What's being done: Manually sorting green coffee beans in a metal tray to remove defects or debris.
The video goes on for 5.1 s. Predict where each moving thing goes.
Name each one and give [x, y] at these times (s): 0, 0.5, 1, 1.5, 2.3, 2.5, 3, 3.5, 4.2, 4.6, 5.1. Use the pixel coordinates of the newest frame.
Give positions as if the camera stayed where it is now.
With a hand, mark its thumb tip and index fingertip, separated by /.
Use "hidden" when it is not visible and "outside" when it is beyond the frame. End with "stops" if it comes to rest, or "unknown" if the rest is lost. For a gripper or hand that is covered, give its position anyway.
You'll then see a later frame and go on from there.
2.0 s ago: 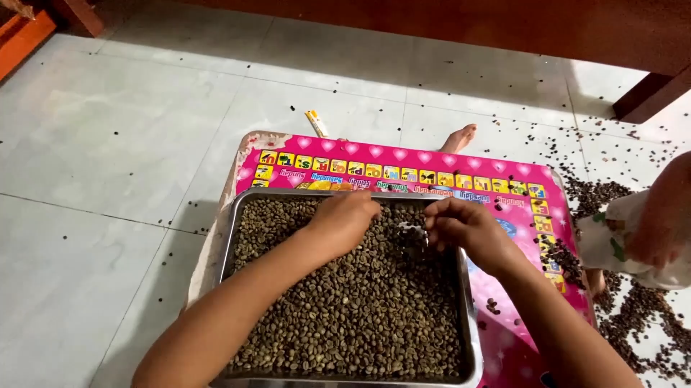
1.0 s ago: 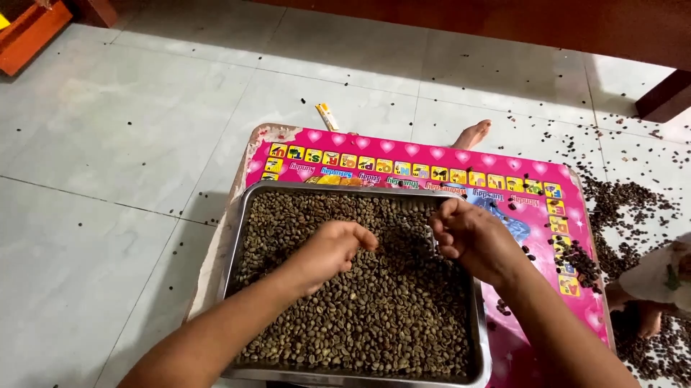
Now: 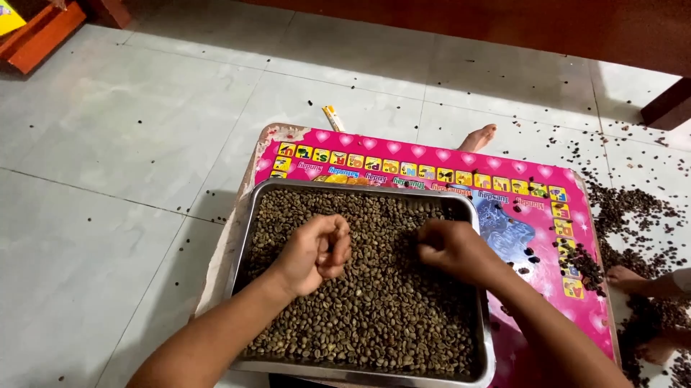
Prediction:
left hand: [337, 225]/[338, 233] [344, 216]/[356, 241] [381, 231]/[384, 234] [425, 237]/[424, 239] [417, 226]/[410, 234] [392, 215]/[391, 238] [402, 212]/[411, 217] [396, 214]/[410, 212] [372, 252]/[367, 248] [369, 246]/[364, 239] [348, 321]/[369, 269]
right hand: [422, 255]/[419, 244] [433, 245]/[428, 235] [453, 224]/[448, 224] [472, 216]/[457, 217] [454, 248]/[451, 254] [446, 248]/[446, 253] [430, 240]/[424, 247] [508, 251]/[488, 226] [392, 247]/[380, 237] [401, 242]/[384, 244] [511, 260]/[500, 247]

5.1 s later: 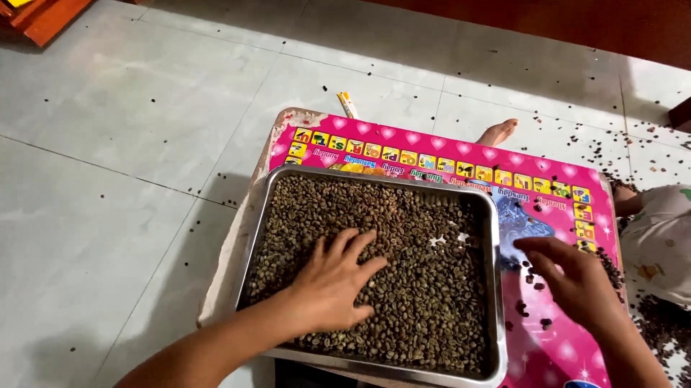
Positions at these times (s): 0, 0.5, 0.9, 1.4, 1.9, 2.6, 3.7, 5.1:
left hand: [361, 310]/[384, 259] [322, 280]/[324, 252] [301, 298]/[299, 278] [349, 333]/[354, 316] [329, 351]/[333, 337] [416, 272]/[416, 274] [383, 252]/[396, 248] [190, 235]/[190, 219]
right hand: [531, 259]/[520, 245] [431, 321]/[422, 246] [356, 293]/[320, 264] [537, 345]/[537, 316] [482, 273]/[481, 267] [460, 281]/[456, 273] [497, 303]/[504, 265] [615, 274]/[644, 247]

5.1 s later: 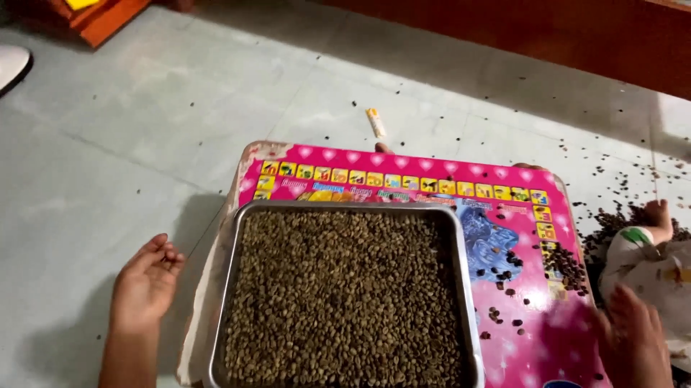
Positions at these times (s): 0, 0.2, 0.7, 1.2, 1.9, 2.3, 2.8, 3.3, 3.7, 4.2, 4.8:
left hand: [160, 255]/[162, 239] [244, 241]/[253, 229] [386, 212]/[381, 231] [386, 224]/[384, 224] [410, 213]/[412, 223] [387, 228]/[387, 230] [392, 223]/[388, 228] [385, 203]/[396, 219] [418, 239]/[422, 241] [373, 250]/[370, 249] [420, 227]/[417, 236]
right hand: [592, 317]/[624, 291] [487, 265]/[477, 252] [426, 247]/[433, 243] [442, 224]/[436, 219] [478, 217]/[458, 190] [440, 229]/[439, 229] [433, 224]/[438, 230] [424, 234]/[432, 228] [450, 236]/[445, 230] [432, 247]/[433, 250] [465, 260]/[461, 256]

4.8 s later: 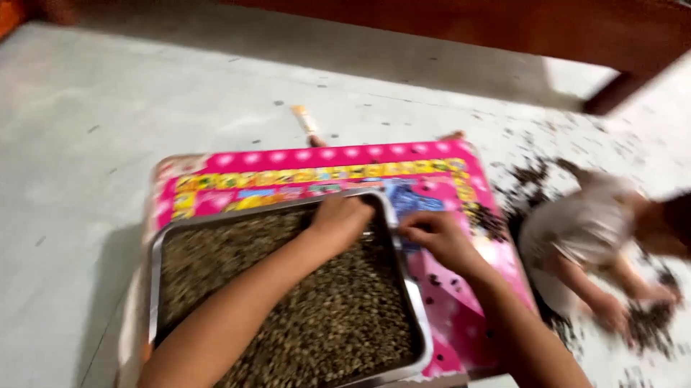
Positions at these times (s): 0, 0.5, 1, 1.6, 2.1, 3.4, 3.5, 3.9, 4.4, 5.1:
left hand: [360, 213]/[359, 222] [382, 207]/[385, 214] [392, 282]/[394, 273] [330, 250]/[336, 249] [354, 242]/[356, 245] [347, 218]/[348, 220] [349, 225]/[349, 225] [341, 230]/[343, 230] [348, 230]/[347, 235] [315, 226]/[312, 229]
right hand: [404, 236]/[400, 233] [415, 219]/[402, 216] [431, 232]/[407, 231] [396, 248]/[393, 247] [402, 240]/[394, 230] [377, 228]/[372, 225] [379, 232]/[383, 234] [383, 234]/[383, 243] [413, 216]/[407, 215] [369, 229]/[370, 234]

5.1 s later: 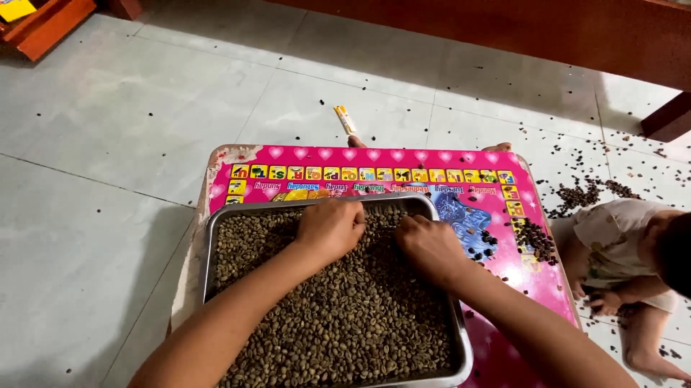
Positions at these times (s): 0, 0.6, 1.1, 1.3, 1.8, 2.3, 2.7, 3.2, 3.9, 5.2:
left hand: [356, 228]/[353, 229] [351, 252]/[352, 251] [356, 237]/[349, 238] [340, 230]/[340, 231] [308, 238]/[327, 234] [326, 228]/[334, 233] [340, 235]/[353, 232] [385, 287]/[390, 279] [331, 275]/[338, 270] [354, 244]/[354, 246]
right hand: [409, 235]/[409, 240] [408, 234]/[411, 239] [379, 252]/[379, 250] [396, 235]/[396, 236] [350, 251]/[344, 241] [344, 249]/[343, 244] [361, 257]/[354, 266] [447, 237]/[426, 239] [414, 261]/[413, 258] [429, 241]/[422, 231]

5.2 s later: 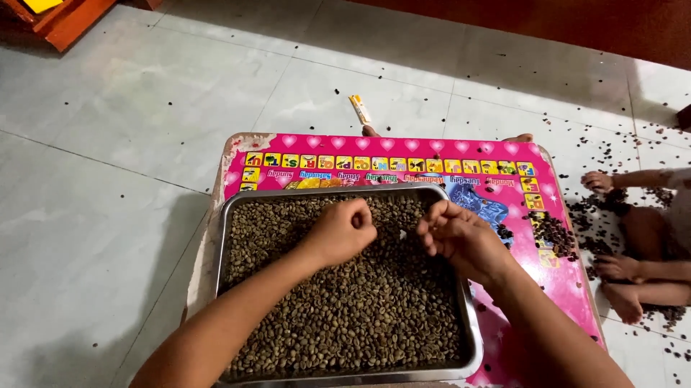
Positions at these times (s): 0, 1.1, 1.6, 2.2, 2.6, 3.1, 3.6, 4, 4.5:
left hand: [365, 230]/[364, 232] [415, 226]/[435, 218] [374, 244]/[372, 247] [359, 239]/[356, 241] [343, 240]/[348, 234] [432, 251]/[434, 245] [310, 277]/[311, 260] [323, 327]/[299, 255] [366, 274]/[377, 240]
right hand: [440, 228]/[433, 218] [472, 225]/[467, 224] [486, 248]/[480, 240] [415, 235]/[417, 240] [408, 234]/[412, 239] [432, 240]/[424, 241] [500, 275]/[489, 244] [398, 322]/[378, 255] [415, 279]/[393, 222]

